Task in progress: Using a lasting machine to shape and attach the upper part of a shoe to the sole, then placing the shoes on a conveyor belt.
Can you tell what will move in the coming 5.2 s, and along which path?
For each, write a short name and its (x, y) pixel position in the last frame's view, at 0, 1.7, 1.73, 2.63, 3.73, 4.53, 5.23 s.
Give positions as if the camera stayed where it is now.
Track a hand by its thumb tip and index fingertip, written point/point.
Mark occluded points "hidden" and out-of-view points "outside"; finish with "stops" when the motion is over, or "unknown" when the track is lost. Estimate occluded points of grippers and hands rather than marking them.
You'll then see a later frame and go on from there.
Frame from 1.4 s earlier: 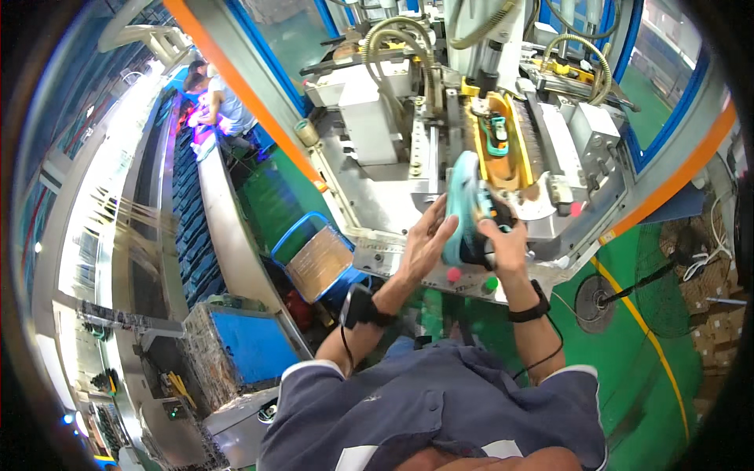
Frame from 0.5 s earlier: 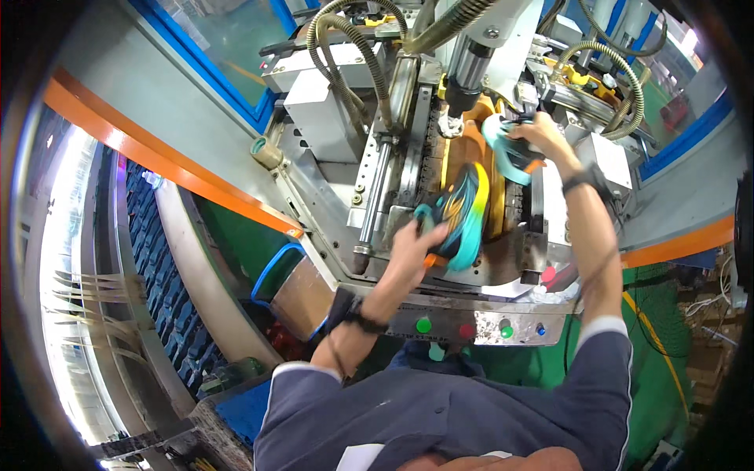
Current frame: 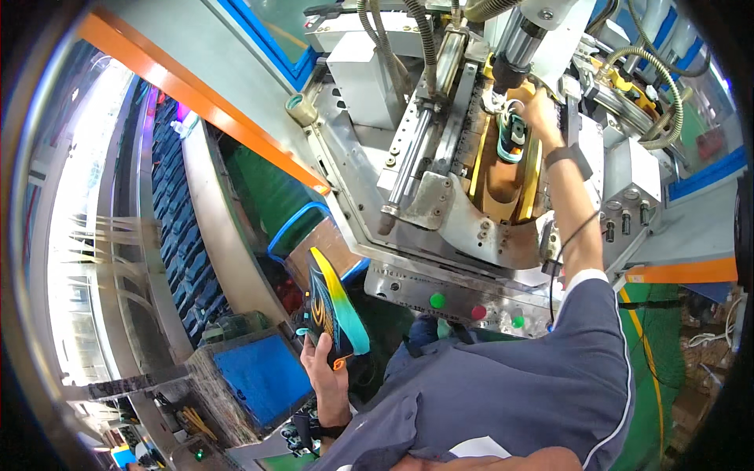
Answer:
black sneaker with pale blue sole: (511, 132) (503, 171) (503, 171) hidden hidden hidden hidden
black sneaker with yellow-teal sole: (332, 309) (350, 411) (356, 414) outside (342, 467) outside outside
black sneaker with yellow-teal sole: hidden hidden hidden hidden hidden (115, 379) (128, 391)
left hand: (327, 337)/(321, 320) (369, 391)/(360, 379) (372, 393)/(363, 381) (334, 465)/(335, 461) (360, 443)/(367, 446) (270, 455)/(275, 462) (291, 455)/(291, 450)
right hand: (518, 97)/(539, 90) (461, 195)/(457, 188) (441, 233)/(439, 225) (231, 337)/(228, 331) (214, 358)/(213, 351) (96, 370)/(92, 358) (136, 419)/(124, 410)

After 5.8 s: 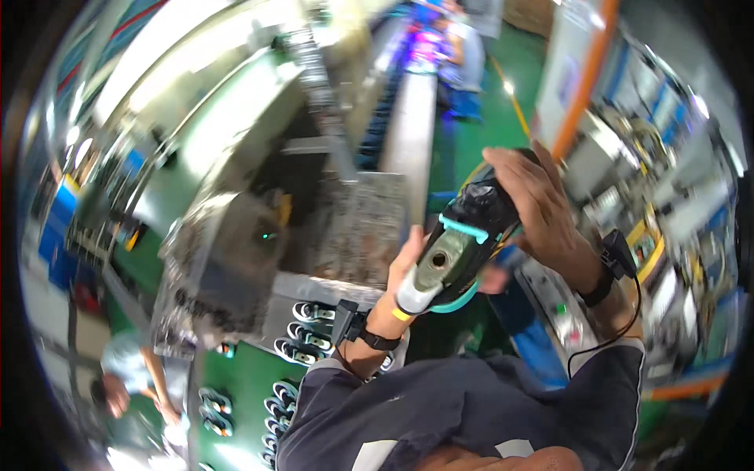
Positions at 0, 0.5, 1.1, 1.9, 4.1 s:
black sneaker with yellow-teal sole: (468, 239) (631, 286) (678, 313) (646, 241) hidden
black sneaker with pale blue sole: hidden (671, 258) (643, 247) (577, 243) (291, 367)
left hand: (407, 226)/(484, 225) (630, 281)/(627, 260) (639, 258)/(634, 246) (551, 270)/(540, 261) (317, 363)/(302, 373)
right hand: (511, 212)/(503, 167) (637, 299)/(645, 292) (675, 326)/(683, 328) (631, 246)/(636, 243) (132, 198)/(132, 182)

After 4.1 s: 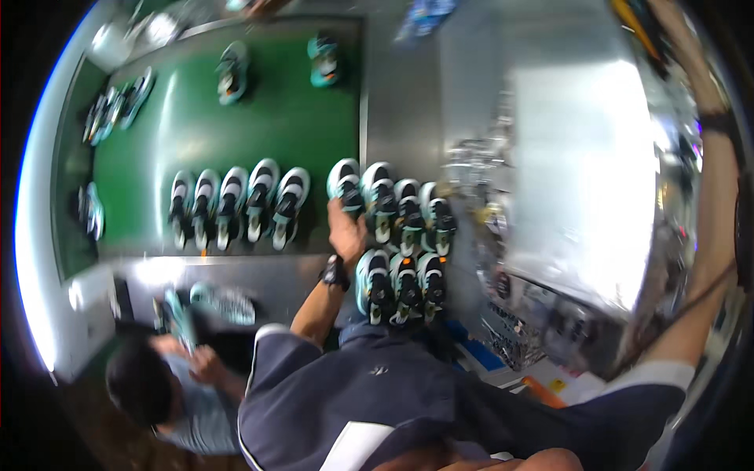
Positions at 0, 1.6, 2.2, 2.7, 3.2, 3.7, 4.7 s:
black sneaker with pale blue sole: (345, 188) hidden hidden hidden (330, 197) stops
black sneaker with pale blue sole: hidden outside (469, 457) (476, 392) (445, 398) (376, 240) (318, 52)
black sneaker with teal sole: hidden outside (456, 463) (468, 467) (468, 467) hidden hidden
left hand: (358, 217)/(336, 199) (460, 464)/(473, 455) (479, 457)/(478, 451) (481, 419)/(482, 407) (442, 412)/(437, 400) (365, 277)/(362, 271) (321, 70)/(305, 53)
right hand: outside outside (463, 470)/outside (475, 451)/(477, 450) (468, 416)/(474, 415) outside (664, 40)/(647, 3)

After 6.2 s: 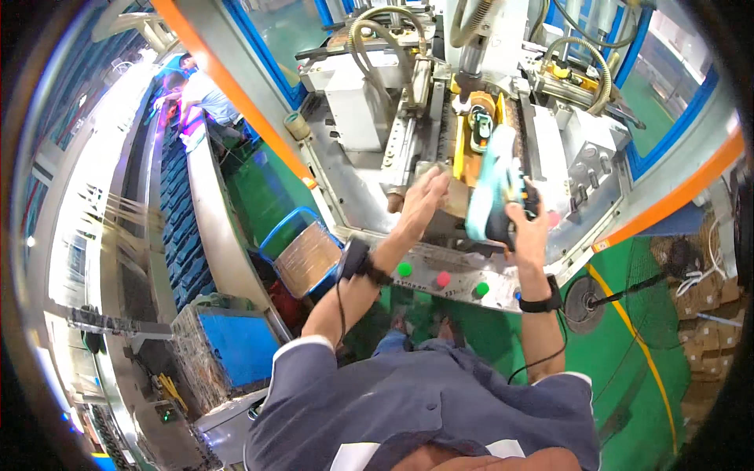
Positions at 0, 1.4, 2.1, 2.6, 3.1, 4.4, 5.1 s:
black sneaker with pale blue sole: hidden hidden hidden hidden hidden (552, 168) (489, 123)
black sneaker with pale blue sole: (497, 188) (445, 129) hidden hidden hidden hidden hidden
black sneaker with pale blue sole: (479, 127) (314, 296) (294, 439) outside outside hidden hidden
black sneaker with yellow-teal sole: hidden hidden hidden (125, 440) (122, 442) (435, 261) (597, 213)
left hand: (443, 176)/(440, 172) (328, 313)/(328, 306) (310, 434)/(313, 432) outside outside (421, 277)/(406, 247) (497, 146)/(478, 129)
right hand: (508, 207)/(520, 183) (402, 206)/(399, 199) (229, 267)/(222, 263) (115, 418)/(113, 437) (114, 425)/(113, 438) (437, 274)/(457, 235) (605, 231)/(620, 217)

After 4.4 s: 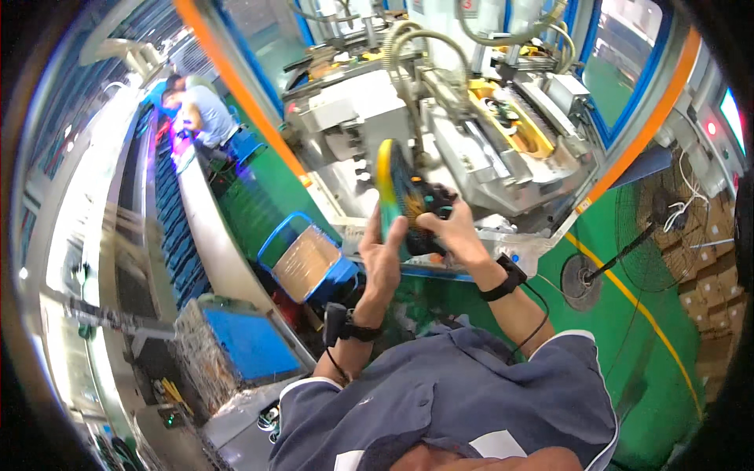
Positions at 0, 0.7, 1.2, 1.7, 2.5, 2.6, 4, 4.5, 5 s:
black sneaker with pale blue sole: (501, 112) (454, 105) (375, 148) (322, 254) (313, 467) (314, 469) (308, 467) outside outside
black sneaker with yellow-teal sole: (410, 200) (560, 157) (455, 115) (429, 115) hidden hidden hidden hidden hidden
black sneaker with teal sole: hidden hidden hidden hidden hidden hidden (107, 430) (191, 374) (454, 176)
left hand: (400, 219)/(385, 200) (466, 126)/(447, 115) (371, 199)/(367, 189) (340, 278)/(338, 275) (314, 461)/(320, 462) (316, 464)/(322, 465) (312, 465)/outside (204, 372)/(232, 328) (438, 188)/(422, 169)
right hand: (415, 217)/(431, 188) (572, 171)/(585, 158) (455, 104)/(466, 102) (396, 188)/(395, 184) (267, 232)/(265, 228) (245, 238)/(244, 236) (95, 413)/(86, 403) (173, 302)/(167, 294) (462, 195)/(471, 169)

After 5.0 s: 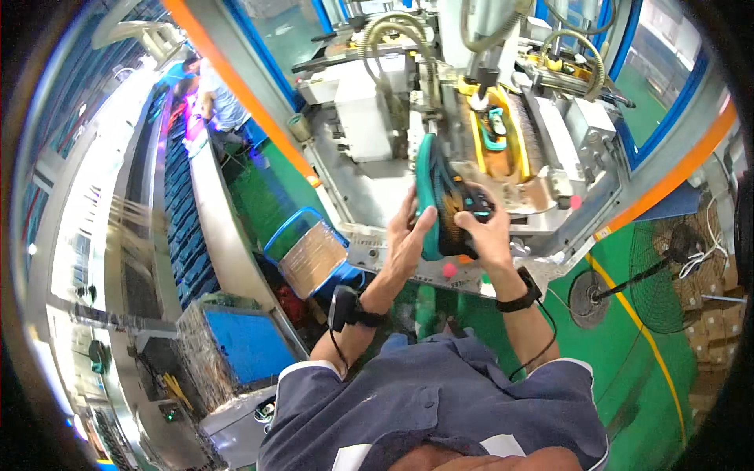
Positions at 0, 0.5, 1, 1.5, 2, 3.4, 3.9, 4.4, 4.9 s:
black sneaker with yellow-teal sole: (492, 127) (466, 111) (405, 149) (319, 271) (348, 400) (315, 468) stops
black sneaker with teal sole: (448, 200) (564, 178) (476, 113) (464, 121) (464, 121) hidden hidden hidden hidden
black sneaker with pale blue sole: (321, 434) (321, 434) (321, 434) (321, 434) (321, 434) (296, 460) (303, 459) stops
black sneaker with pale blue sole: (310, 417) (310, 417) (310, 417) (310, 417) (310, 417) (310, 417) (310, 417) (315, 438) outside
left hand: (431, 209)/(417, 185) (479, 131)/(457, 119) (401, 185)/(405, 181) (338, 299)/(341, 294) (366, 397)/(372, 390) (294, 460)/(295, 468) (298, 436)/(296, 448) (316, 444)/(314, 443) outside
right hand: (457, 216)/(469, 186) (575, 194)/(588, 180) (482, 104)/(495, 105) (426, 158)/(424, 152) (401, 252)/(396, 247) (196, 313)/(187, 301) (195, 320)/(186, 308) stops

